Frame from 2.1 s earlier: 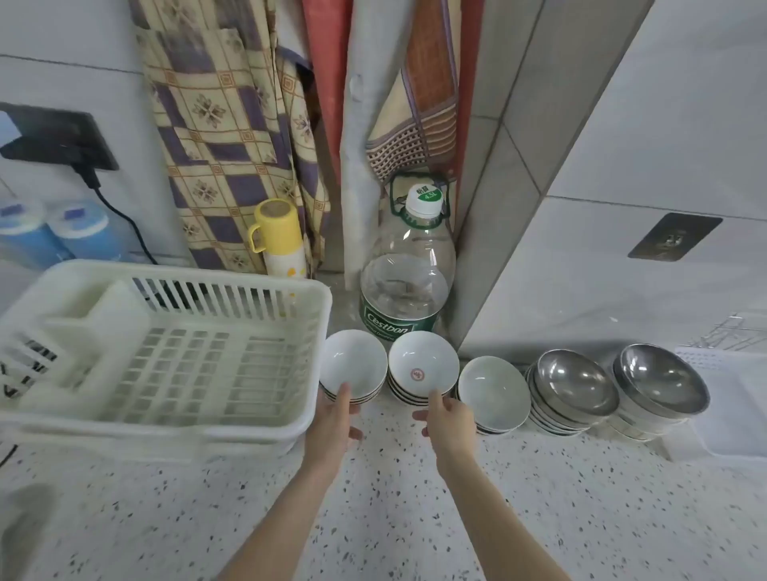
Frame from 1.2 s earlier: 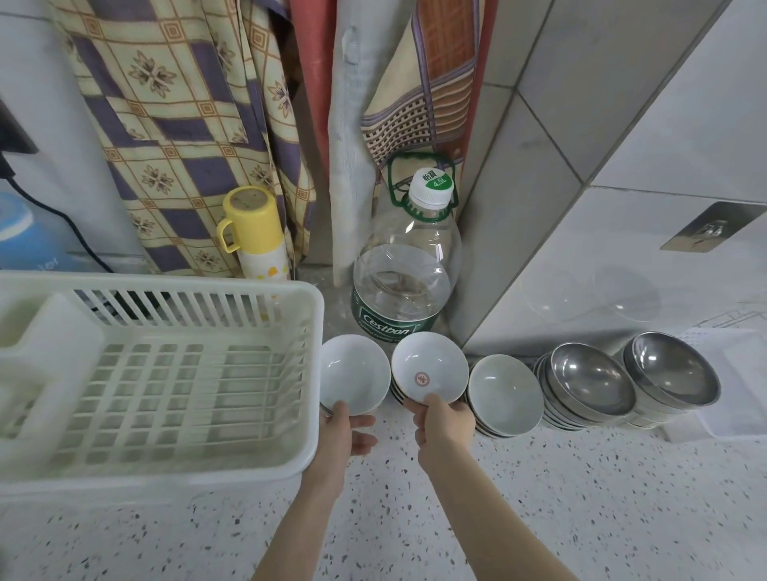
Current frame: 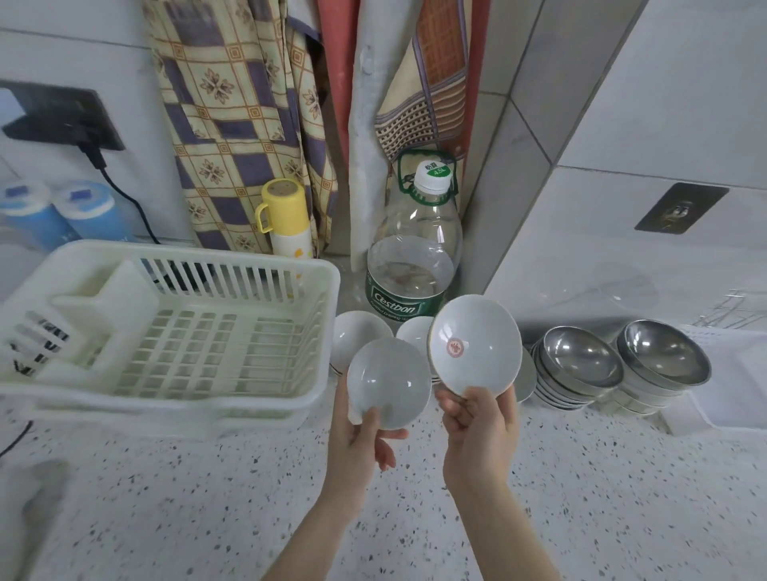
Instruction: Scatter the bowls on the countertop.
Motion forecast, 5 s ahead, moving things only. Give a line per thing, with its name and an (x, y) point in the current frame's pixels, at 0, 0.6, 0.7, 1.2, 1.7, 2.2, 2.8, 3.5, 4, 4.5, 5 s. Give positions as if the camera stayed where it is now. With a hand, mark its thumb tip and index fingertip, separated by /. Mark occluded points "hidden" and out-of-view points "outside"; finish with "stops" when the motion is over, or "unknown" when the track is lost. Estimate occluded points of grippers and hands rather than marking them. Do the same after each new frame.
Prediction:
plain white ceramic bowl: (388, 382) (353, 454) (349, 449) (348, 434) (348, 424) (349, 422) (349, 423) (356, 424) stops
white bowl with red logo: (475, 346) (451, 444) (446, 441) (436, 433) (433, 427) stops
bluish-white ceramic bowl: (415, 334) (415, 334) (415, 334) (415, 334) (415, 334) (415, 334) (415, 334) (415, 334) (429, 346) stops
left hand: (378, 401)/(358, 362) (340, 483)/(321, 434) (336, 476)/(318, 429) (340, 455)/(322, 415) (335, 445)/(325, 409) (332, 451)/(321, 408) (346, 453)/(321, 413) (364, 375)/(336, 369) (354, 359)/(346, 350) (350, 364)/(350, 351) (352, 366)/(350, 357)
right hand: (461, 397)/(469, 361) (458, 487)/(472, 446) (452, 482)/(467, 442) (445, 477)/(454, 438) (443, 470)/(449, 433) (435, 462)/(440, 436) (433, 461)/(445, 440) (444, 381)/(438, 397) (439, 372)/(424, 380) (435, 381)/(420, 376) (440, 382)/(422, 377)

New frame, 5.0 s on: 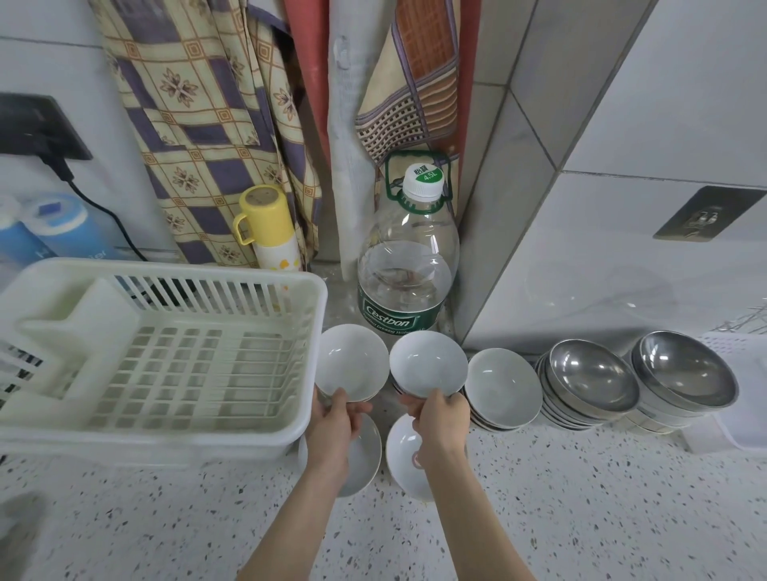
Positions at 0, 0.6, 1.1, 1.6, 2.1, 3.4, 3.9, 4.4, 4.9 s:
off-white ceramic bowl: (351, 363) (366, 382) (373, 459) (343, 573) (247, 567) (126, 516) (111, 519) (135, 503) (134, 504)
bluish-white ceramic bowl: (428, 364) (461, 389) (486, 449) (465, 543) (393, 542) (237, 519) (234, 512) stops
left hand: (341, 388)/(338, 380) (360, 416)/(334, 369) (364, 495)/(340, 447) outside/(303, 570) outside/(211, 565) (107, 553)/(98, 499) (102, 545)/(67, 506) (106, 541)/(101, 484) (107, 539)/(101, 486)
right hand: (436, 405)/(418, 399) (465, 445)/(452, 422) (499, 513)/(482, 484) outside/(473, 578) outside/(401, 579) (247, 575)/(250, 539) (244, 566)/(239, 536) (247, 554)/(239, 537) (244, 555)/(239, 538)

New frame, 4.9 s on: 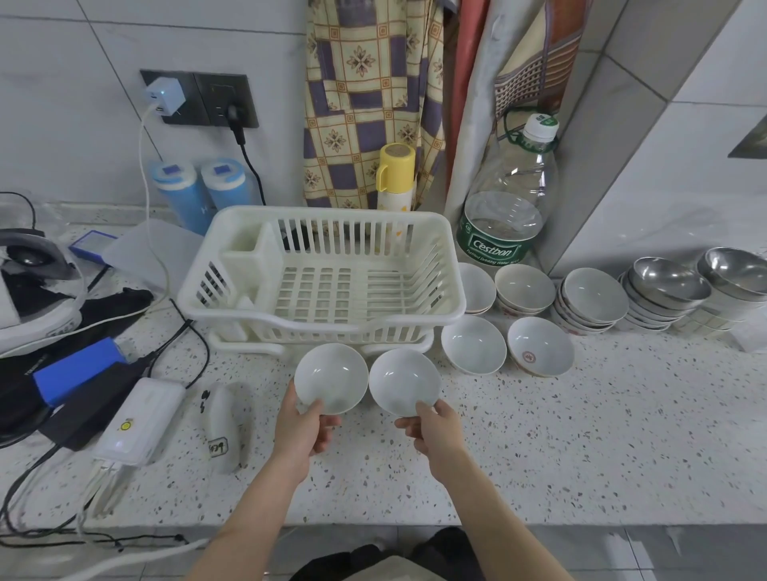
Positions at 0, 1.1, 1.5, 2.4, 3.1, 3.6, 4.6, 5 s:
white bowl with red logo: (473, 287) (473, 287) (473, 287) (466, 286) (474, 277) (473, 274) (507, 344) (508, 410)
cream ceramic bowl: (525, 287) (525, 287) (525, 287) (530, 282) (531, 285) (535, 287) (591, 349) (592, 410)
left hand: (318, 401)/(303, 368) (497, 334)/(498, 337) (478, 303)/(468, 297) (459, 306)/(452, 286) (467, 298)/(462, 285) (471, 297)/(475, 290) (497, 368)/(481, 329) (492, 433)/(480, 396)
right hand: (419, 412)/(413, 400) (555, 325)/(545, 327) (547, 312)/(537, 313) (537, 316)/(523, 314) (539, 313)/(517, 314) (546, 315)/(535, 304) (605, 377)/(595, 363) (613, 436)/(598, 421)

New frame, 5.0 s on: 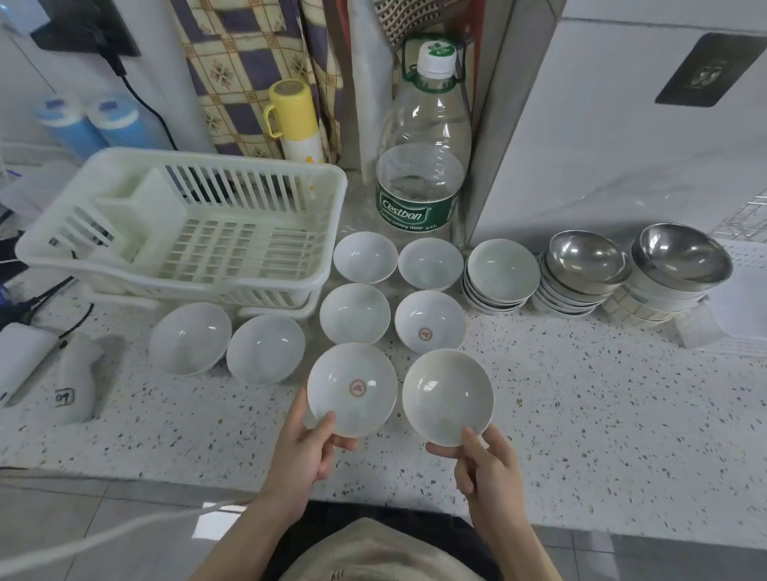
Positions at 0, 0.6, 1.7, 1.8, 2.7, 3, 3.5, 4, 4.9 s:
white bowl with red logo: (352, 389) (341, 402) (342, 392) stops
cream ceramic bowl: (447, 398) (431, 404) stops
left hand: (332, 411)/(327, 372) (323, 426)/(316, 387) (328, 412)/(318, 382) (327, 411)/(319, 383) (329, 411)/(319, 381) (331, 411)/(314, 380) (327, 437)/(313, 409) (336, 447)/(317, 426) (490, 306)/(480, 301)
right hand: (465, 428)/(454, 411) (451, 432)/(441, 418) (443, 425)/(434, 413) (442, 424)/(434, 412) (440, 423)/(433, 412) (436, 426)/(431, 415) (450, 436)/(458, 419) (469, 453)/(463, 423) (560, 351)/(543, 338)

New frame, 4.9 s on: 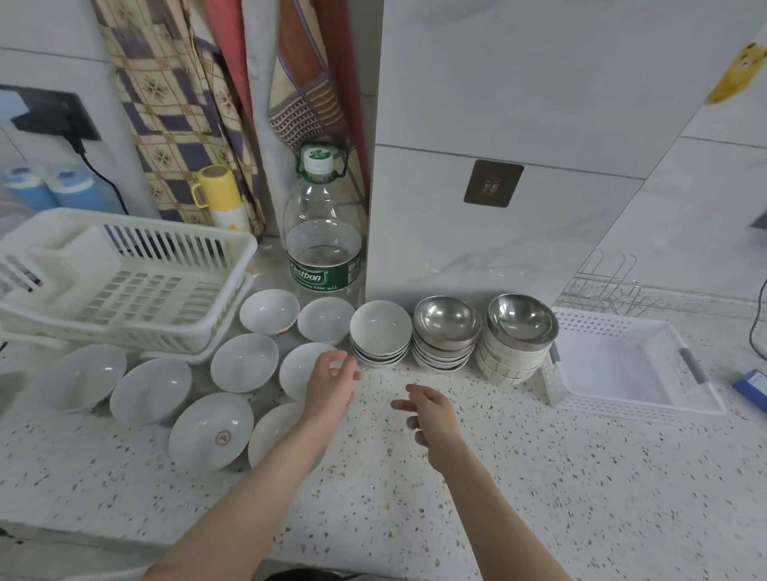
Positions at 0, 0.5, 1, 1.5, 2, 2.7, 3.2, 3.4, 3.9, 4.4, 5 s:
greenish-white ceramic bowl: (381, 327) (380, 328) (380, 328) (381, 324) (319, 306) (305, 313) (303, 335) (311, 354) (317, 383) (309, 393) (295, 400)
small white ceramic bowl: hidden hidden hidden hidden (381, 331) (380, 333) (389, 354) (403, 385) (396, 403) (389, 401) (377, 397)
left hand: (351, 355)/(348, 352) (366, 342)/(350, 328) (361, 346)/(355, 315) (359, 338)/(362, 308) (306, 331)/(306, 304) (295, 338)/(285, 304) (292, 361)/(287, 327) (299, 382)/(294, 346) (304, 409)/(294, 372) (298, 418)/(288, 381) (283, 431)/(276, 392)
right hand: (414, 399)/(406, 388) (410, 377)/(414, 363) (411, 376)/(416, 366) (413, 374)/(416, 364) (392, 349)/(393, 360) (389, 354)/(391, 349) (402, 383)/(403, 360) (416, 419)/(417, 390) (413, 434)/(415, 401) (405, 430)/(409, 397) (380, 425)/(394, 404)

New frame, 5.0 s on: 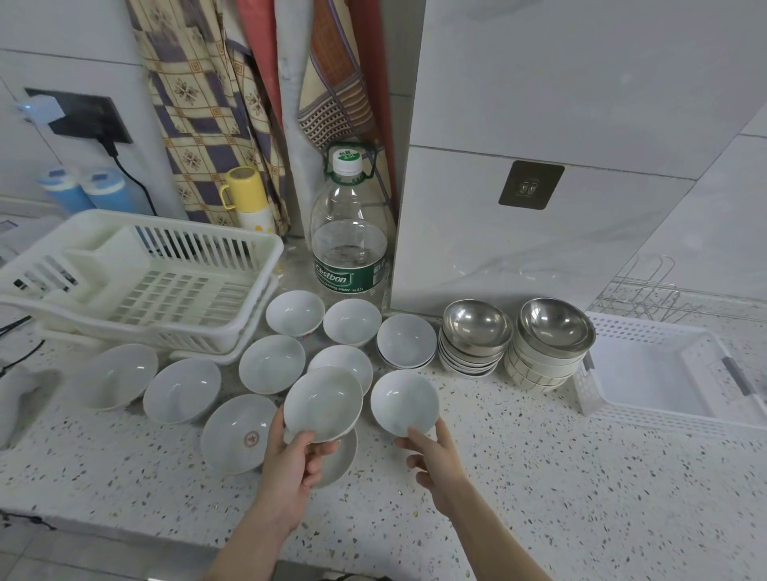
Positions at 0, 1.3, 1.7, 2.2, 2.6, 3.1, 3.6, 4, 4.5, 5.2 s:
greenish-white ceramic bowl: (322, 404) (404, 481) (397, 484) stops
small white ceramic bowl: (406, 339) (406, 339) (406, 339) (406, 339) (406, 339) (406, 339) (406, 339) (408, 342) (407, 340) (387, 333)
stainless steel bowl: (476, 326) (476, 326) (476, 326) (476, 326) (476, 326) (476, 326) (476, 326) (477, 325) (479, 323) (514, 373)
left hand: (312, 436)/(305, 396) (385, 498)/(379, 447) (405, 538)/(375, 454) (399, 534)/(379, 449) unknown
right hand: (408, 431)/(421, 410) (434, 502)/(423, 477) (428, 508)/(416, 482) (421, 506)/(411, 479) (419, 487)/(414, 474) (499, 375)/(494, 374) (498, 338)/(502, 345) (498, 342)/(500, 344) (501, 342)/(508, 328) (527, 411)/(532, 391)

